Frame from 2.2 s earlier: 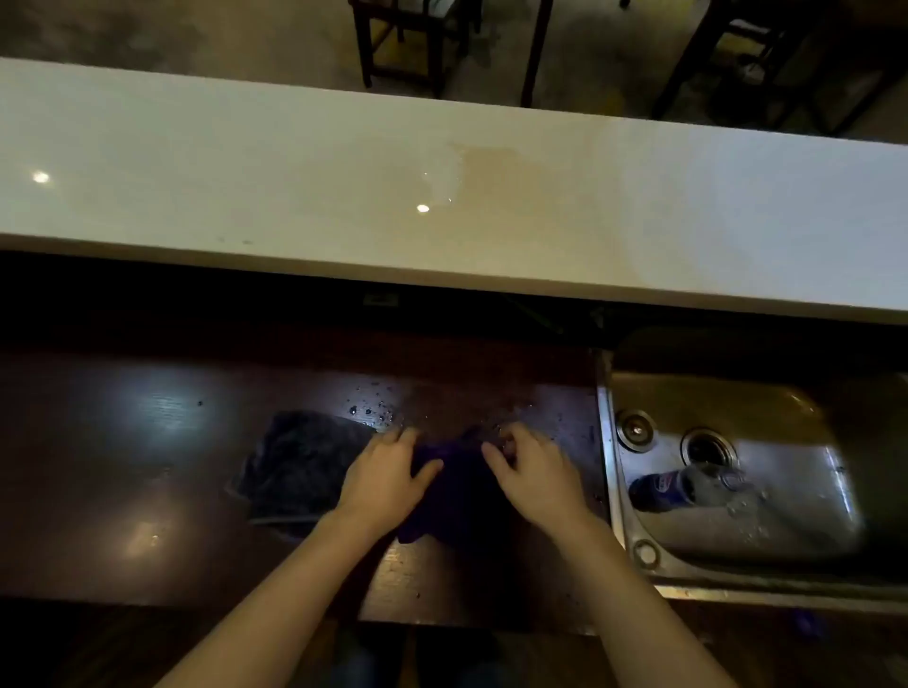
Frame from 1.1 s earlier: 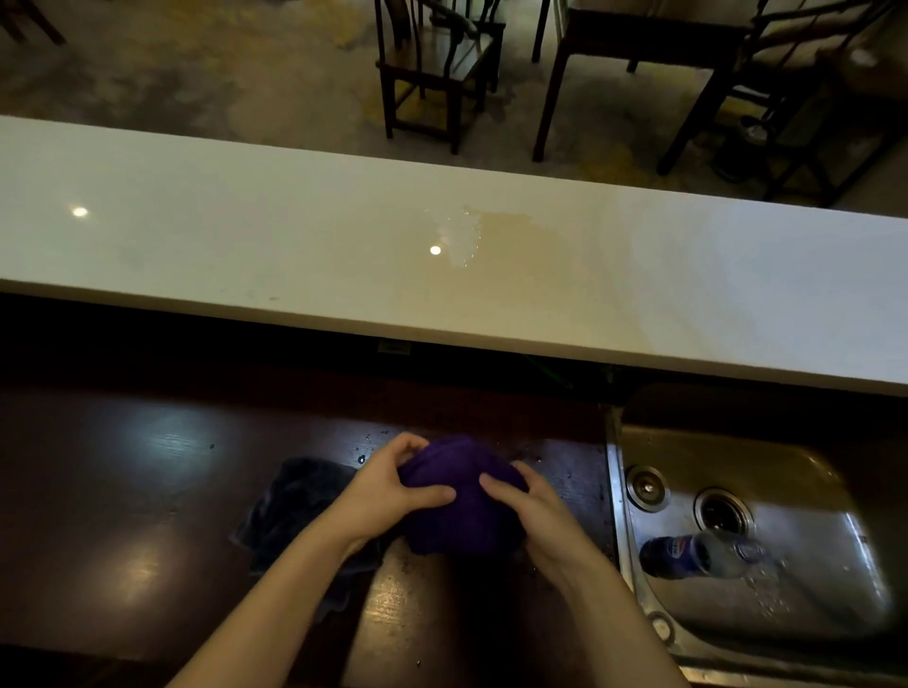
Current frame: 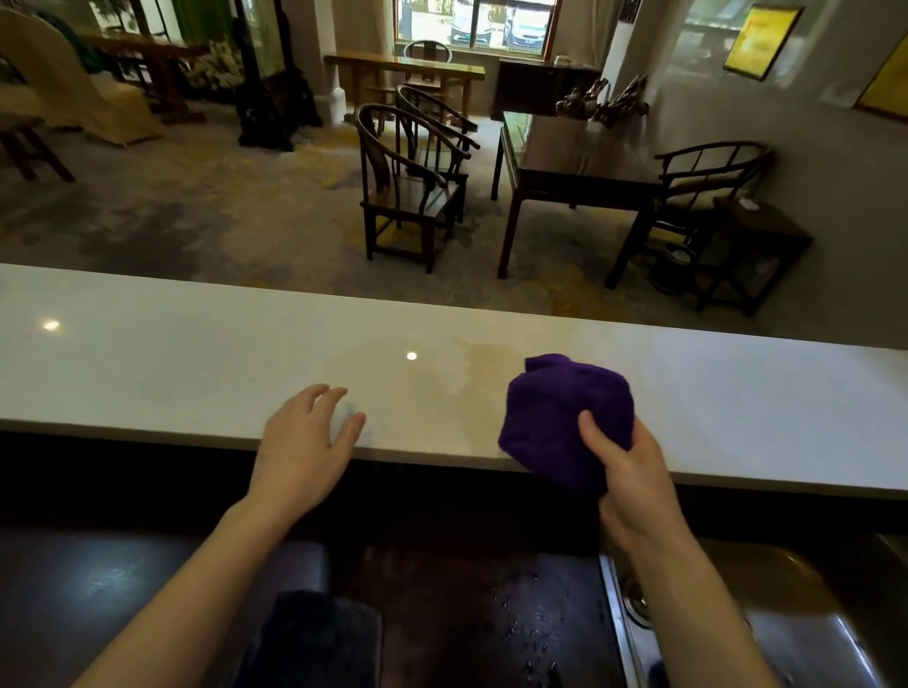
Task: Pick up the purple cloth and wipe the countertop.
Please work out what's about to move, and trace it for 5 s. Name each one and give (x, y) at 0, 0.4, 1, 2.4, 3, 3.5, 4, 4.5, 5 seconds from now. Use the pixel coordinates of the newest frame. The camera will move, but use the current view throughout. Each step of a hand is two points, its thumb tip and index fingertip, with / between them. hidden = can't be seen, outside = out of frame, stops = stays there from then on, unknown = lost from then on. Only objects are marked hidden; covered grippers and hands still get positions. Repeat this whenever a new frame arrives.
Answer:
purple cloth: (565, 420) (628, 398) (477, 410) (566, 400) (498, 354) (403, 351) (362, 384) (460, 398) (554, 381)
left hand: (356, 416)/(340, 392) (333, 429)/(315, 413) (325, 432)/(314, 409) (315, 438)/(305, 414) stops
right hand: (581, 410)/(577, 387) (612, 415)/(620, 390) (442, 433)/(451, 391) (551, 414)/(550, 397) (479, 356)/(483, 338) (387, 355)/(380, 336) (358, 397)/(338, 382) (462, 413)/(446, 393) (548, 392)/(541, 376)

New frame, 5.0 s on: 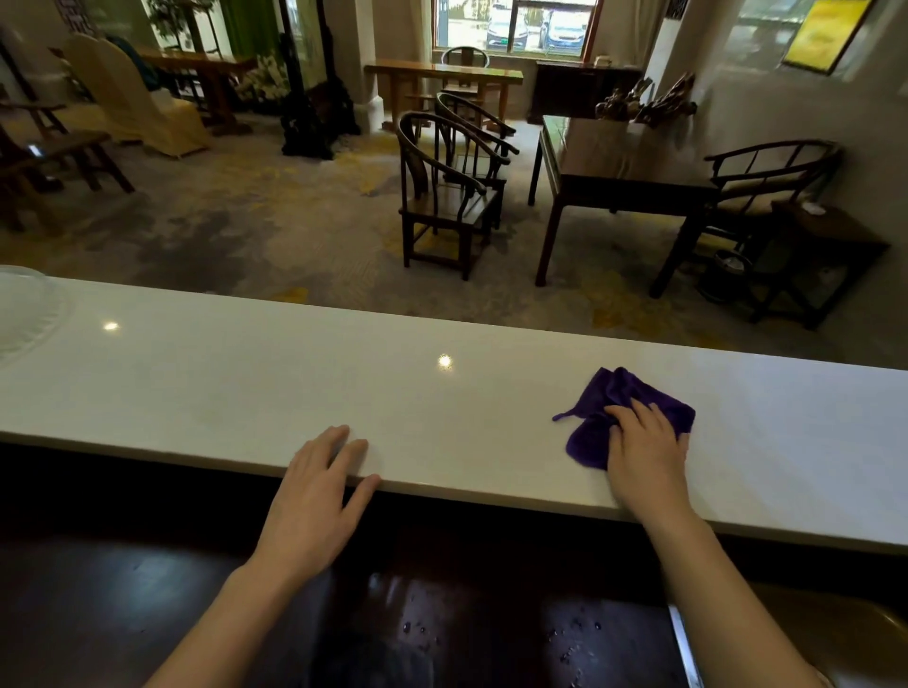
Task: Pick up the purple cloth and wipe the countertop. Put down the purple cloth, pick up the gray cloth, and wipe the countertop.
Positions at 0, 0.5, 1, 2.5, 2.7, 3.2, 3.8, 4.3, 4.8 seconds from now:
purple cloth: (627, 416) (508, 382) (424, 422) (581, 473) (566, 492) (574, 632) outside outside outside
gray cloth: (366, 667) (366, 667) (366, 667) (366, 667) (366, 667) (366, 667) (366, 667) (366, 667) outside
left hand: (371, 479)/(357, 446) (371, 477)/(359, 444) (372, 478)/(361, 449) (384, 473)/(377, 445) (461, 475)/(457, 460) (510, 525)/(519, 511) outside/(523, 685) outside/(471, 660) outside/(291, 669)
right hand: (619, 427)/(609, 407) (497, 394)/(490, 371) (423, 443)/(410, 421) (580, 445)/(562, 443) (578, 429)/(557, 424) (574, 524)/(549, 511) outside outside/(576, 662) outside/(416, 625)

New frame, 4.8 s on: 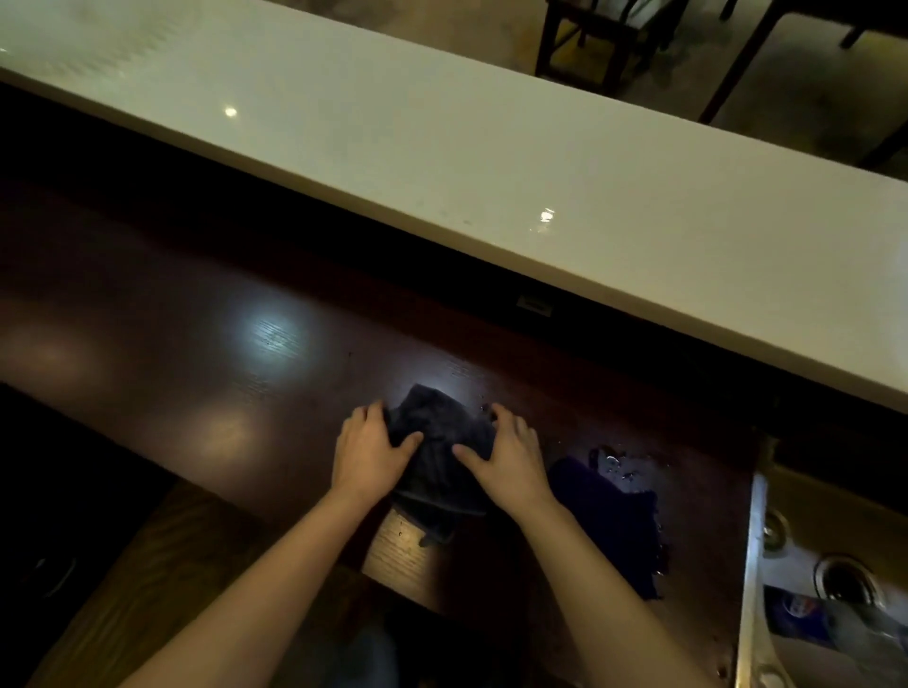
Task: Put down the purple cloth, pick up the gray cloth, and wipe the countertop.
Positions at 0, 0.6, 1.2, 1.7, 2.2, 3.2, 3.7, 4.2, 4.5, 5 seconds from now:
gray cloth: (438, 458) (463, 404) (839, 224) outside outside (732, 134) outside outside (788, 120) (596, 102)
left hand: (419, 433)/(382, 403) (451, 387)/(454, 381) (636, 265)/(628, 266) (551, 211)/(544, 188) (511, 224)/(488, 211) (510, 220)/(493, 209) (511, 221)/(493, 208) (511, 223)/(492, 210) (514, 222)/(496, 208) (506, 225)/(496, 197)
right hand: (455, 446)/(495, 405) (487, 413)/(490, 406) (691, 317)/(668, 295) outside (768, 330)/(811, 260) (610, 285)/(607, 215) (793, 338)/(809, 275) (785, 242)/(808, 206) (666, 185)/(684, 153) (508, 223)/(507, 174)

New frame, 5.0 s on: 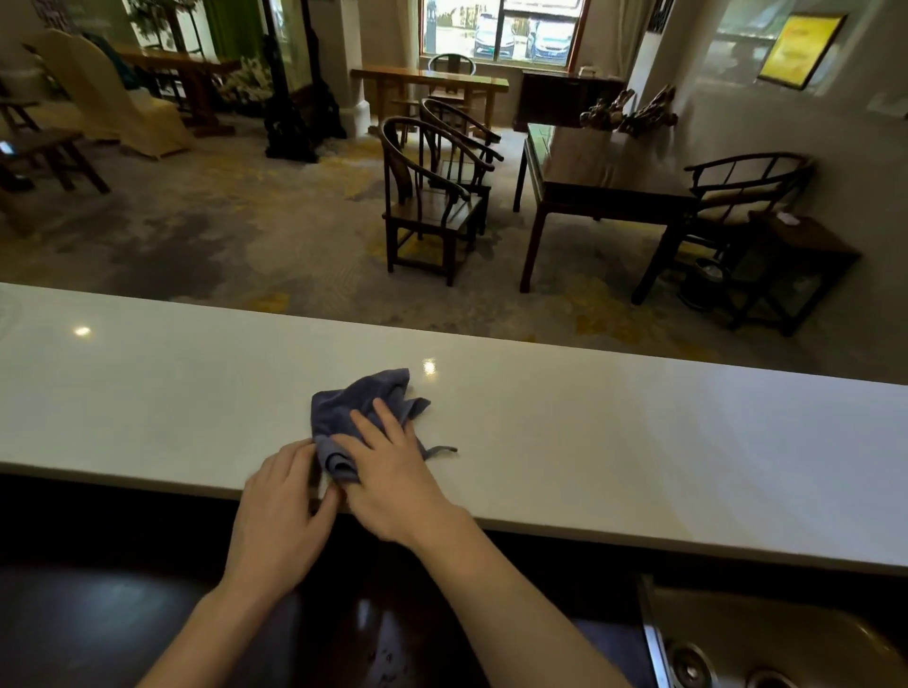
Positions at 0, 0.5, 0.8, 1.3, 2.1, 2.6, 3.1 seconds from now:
gray cloth: (363, 421) (479, 463) (593, 454) (479, 417) (350, 436) (405, 464) (380, 661)
left hand: (338, 486)/(327, 455) (324, 487)/(321, 467) (326, 487)/(323, 467) (330, 483)/(322, 458) (341, 465)/(292, 410) (344, 427)/(357, 414) (328, 615)/(330, 582)
right hand: (344, 474)/(337, 427) (488, 518)/(461, 461) (570, 493)/(564, 443) (436, 447)/(448, 401) (366, 433)/(357, 438) (444, 399)/(411, 398) (419, 630)/(413, 596)

